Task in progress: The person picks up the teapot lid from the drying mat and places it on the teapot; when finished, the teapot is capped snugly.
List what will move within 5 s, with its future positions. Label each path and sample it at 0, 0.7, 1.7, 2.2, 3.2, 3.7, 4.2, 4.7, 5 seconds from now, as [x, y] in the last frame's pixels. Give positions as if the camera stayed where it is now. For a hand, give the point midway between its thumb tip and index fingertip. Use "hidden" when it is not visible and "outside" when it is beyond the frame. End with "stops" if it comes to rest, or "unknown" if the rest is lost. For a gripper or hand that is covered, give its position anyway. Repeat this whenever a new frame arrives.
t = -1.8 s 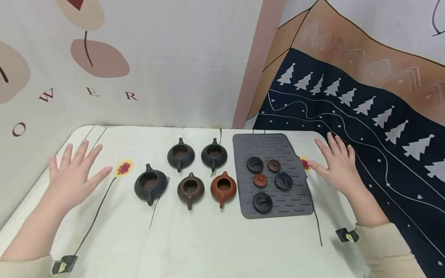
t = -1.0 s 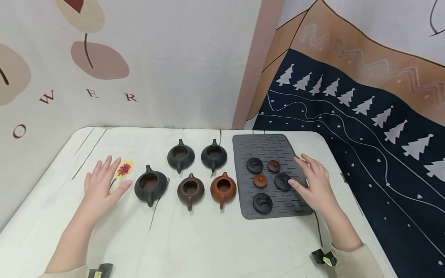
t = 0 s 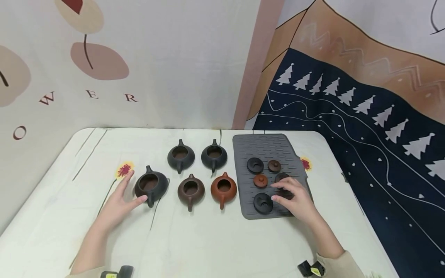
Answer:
large black teapot lid: [263, 203] [263, 203] [262, 202] [254, 194] [208, 186] [184, 183] [166, 181] [151, 181] [148, 180]
right hand: [266, 193] [258, 202] [257, 201] [248, 194] [202, 187] [178, 182] [160, 180] [145, 179] [141, 178]

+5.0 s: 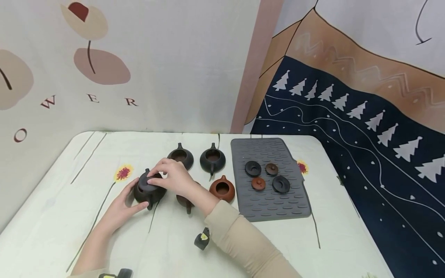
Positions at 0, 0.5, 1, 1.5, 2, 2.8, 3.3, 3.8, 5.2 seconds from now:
right hand: [141, 180] [138, 181] [136, 181] [137, 183] [141, 180] [168, 184] [200, 181] [231, 176] [268, 166]

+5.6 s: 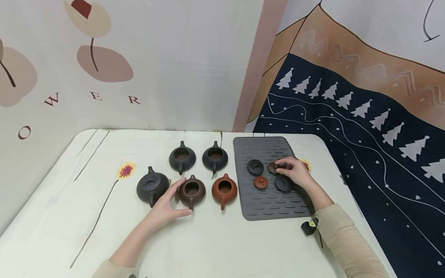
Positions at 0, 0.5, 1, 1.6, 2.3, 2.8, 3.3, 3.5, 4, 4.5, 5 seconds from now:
brown teapot lid: [274, 168] [274, 168] [273, 165] [264, 165] [238, 170] [216, 176] [201, 183] [196, 184] [191, 187] stops
right hand: [270, 167] [269, 166] [269, 164] [260, 165] [234, 171] [212, 176] [195, 183] [190, 184] [184, 186] [183, 187] [187, 184]

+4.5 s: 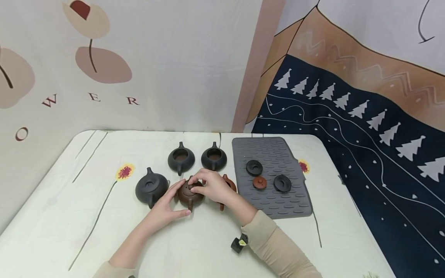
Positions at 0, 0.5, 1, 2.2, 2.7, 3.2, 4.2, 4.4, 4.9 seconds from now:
right hand: [183, 188] [186, 185] [204, 182] [254, 179] [256, 179] [255, 179] [254, 181] [253, 180] [248, 180]

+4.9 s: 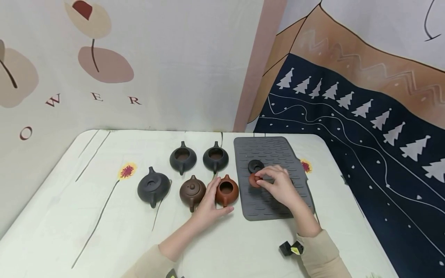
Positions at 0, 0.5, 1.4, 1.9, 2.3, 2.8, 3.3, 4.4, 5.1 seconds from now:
red clay teapot lid: [256, 180] [242, 181] [226, 186] stops
left hand: [221, 192] [220, 192] [219, 192] [219, 192] [219, 191] [218, 187] [208, 178] [170, 155] [167, 153]
right hand: [250, 180] [237, 181] [221, 186] [220, 187] [222, 185] [242, 180] [265, 178] [281, 184] [280, 185]

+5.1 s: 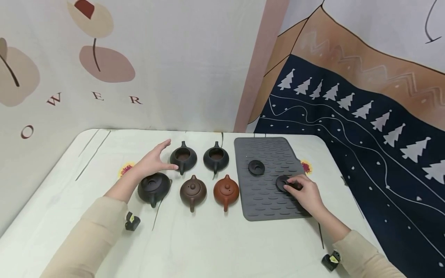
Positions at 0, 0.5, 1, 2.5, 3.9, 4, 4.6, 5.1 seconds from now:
black teapot lid: [284, 183] [285, 183] [281, 180] [239, 155] [197, 150] [195, 151] [186, 152] [183, 153]
right hand: [280, 186] [281, 186] [277, 181] [235, 155] [192, 149] [189, 149] [180, 149] [177, 150]

